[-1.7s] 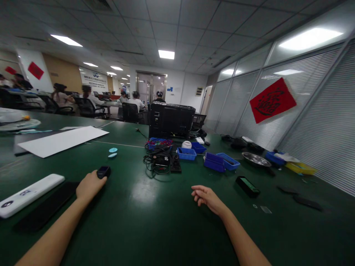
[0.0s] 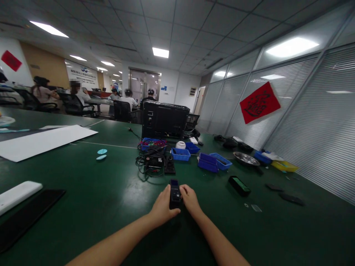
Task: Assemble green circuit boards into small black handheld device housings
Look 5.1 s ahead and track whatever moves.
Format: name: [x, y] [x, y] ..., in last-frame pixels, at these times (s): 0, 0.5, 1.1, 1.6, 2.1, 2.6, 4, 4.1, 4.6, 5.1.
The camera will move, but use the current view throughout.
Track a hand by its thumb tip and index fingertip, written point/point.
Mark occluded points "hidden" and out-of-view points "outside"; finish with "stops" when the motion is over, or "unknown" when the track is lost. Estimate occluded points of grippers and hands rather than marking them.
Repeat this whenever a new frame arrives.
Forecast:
black handheld device housing: [175, 194] [180, 189] [207, 183] [211, 179] [187, 189] [181, 208] [182, 206] stops
green circuit board with display: hidden hidden hidden [208, 183] [208, 183] [208, 183] [197, 185] [196, 185] [196, 185] [186, 194]
left hand: [177, 211]/[172, 185] [173, 207]/[177, 198] [172, 207]/[176, 201] [172, 207]/[176, 202] [170, 204]/[170, 185] [175, 211]/[177, 195] [175, 213]/[178, 195] [174, 213]/[178, 195] [173, 212]/[175, 197] [173, 211]/[174, 196]
right hand: [180, 187]/[178, 189] [181, 194]/[184, 189] [207, 183]/[212, 185] [210, 181]/[215, 184] [192, 182]/[189, 186] [196, 184]/[196, 192] [197, 189]/[200, 184] [196, 190]/[199, 183] [198, 190]/[199, 184] [191, 203]/[188, 193]

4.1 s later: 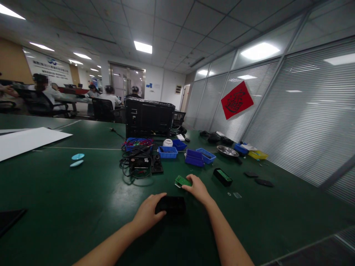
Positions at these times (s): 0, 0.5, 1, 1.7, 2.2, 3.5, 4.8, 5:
black handheld device housing: [170, 205] [170, 204] [169, 203] [169, 203] [169, 203] [185, 184] [172, 187] [169, 188]
green circuit board with display: [184, 182] [183, 182] [173, 193] [171, 197] [171, 198] [185, 181] hidden hidden
left hand: [163, 213]/[166, 194] [161, 213]/[163, 197] [161, 211]/[162, 196] [161, 211]/[162, 196] [161, 211]/[162, 196] [159, 204]/[160, 191] stops
right hand: [184, 187]/[186, 179] [186, 186]/[186, 180] [179, 201]/[175, 191] [176, 205]/[173, 194] [176, 206]/[173, 194] [184, 185]/[189, 183] [175, 195]/[175, 185] [170, 197]/[172, 186]

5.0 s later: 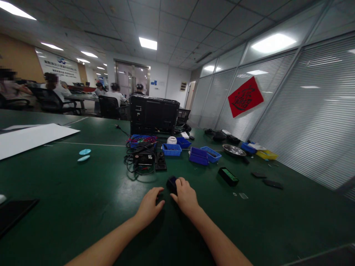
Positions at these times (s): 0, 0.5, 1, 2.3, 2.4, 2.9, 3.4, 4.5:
black handheld device housing: [173, 185] [168, 192] [160, 189] [95, 185] [88, 182] [81, 182] [108, 187] [151, 185]
left hand: [162, 201]/[165, 190] [165, 197]/[164, 186] [160, 199]/[157, 180] [97, 191]/[88, 179] [90, 189]/[80, 178] [83, 185]/[74, 180] [108, 193]/[104, 183] [145, 204]/[148, 186]
right hand: [173, 194]/[175, 184] [175, 181]/[173, 185] [180, 187]/[176, 189] [188, 186]/[186, 186] [188, 187]/[186, 186] [188, 186]/[185, 185] [184, 184]/[181, 185] [158, 186]/[159, 177]

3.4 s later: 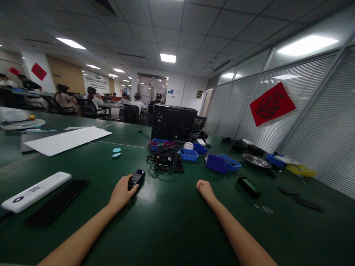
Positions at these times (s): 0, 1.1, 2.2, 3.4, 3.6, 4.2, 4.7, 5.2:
black handheld device housing: [136, 180] [171, 184] [215, 183] [202, 182] [202, 183] [201, 185] [195, 197] [195, 201]
left hand: [137, 184]/[133, 176] [166, 199]/[168, 184] [170, 204]/[175, 195] [170, 203]/[175, 196] [170, 203]/[175, 196] [170, 203]/[175, 195] [188, 205]/[189, 185] [187, 208]/[190, 191]
right hand: [201, 187]/[198, 188] [178, 185]/[178, 178] [213, 188]/[220, 184] [203, 184]/[207, 177] [202, 186]/[204, 178] [200, 187]/[205, 179] [206, 185]/[204, 183] [214, 186]/[217, 183]

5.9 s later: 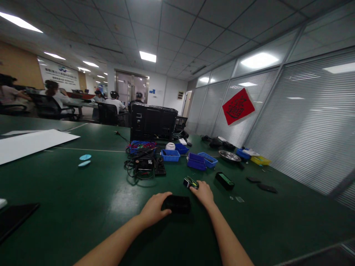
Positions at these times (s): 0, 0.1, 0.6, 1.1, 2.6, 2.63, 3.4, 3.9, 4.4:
green circuit board with display: [191, 183] [192, 183] [192, 184] [191, 186] [182, 190] [182, 190] [178, 195] [178, 196] [180, 193]
right hand: [192, 187]/[196, 182] [193, 187]/[195, 183] [195, 190]/[195, 183] [194, 191]/[195, 186] [188, 197]/[184, 189] [187, 197]/[184, 189] [183, 202]/[181, 193] [182, 204]/[180, 195] [184, 200]/[182, 191]

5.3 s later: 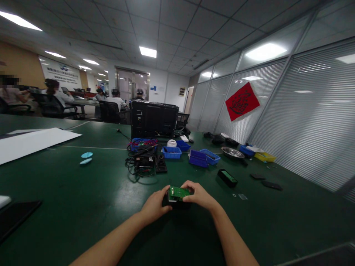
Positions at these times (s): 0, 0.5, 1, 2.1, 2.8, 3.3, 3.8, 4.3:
black handheld device housing: [177, 202] [177, 202] [177, 201] [177, 199] [180, 186] [185, 185] [175, 185] [174, 186]
left hand: [169, 209]/[170, 186] [169, 209]/[170, 186] [169, 209]/[170, 186] [169, 209]/[170, 186] [163, 200]/[167, 185] stops
right hand: [184, 200]/[182, 191] [183, 202]/[181, 192] [183, 202]/[181, 192] [182, 200]/[179, 194] [184, 194]/[182, 182] [189, 191]/[189, 183] [180, 193]/[180, 187] [177, 197]/[177, 188]

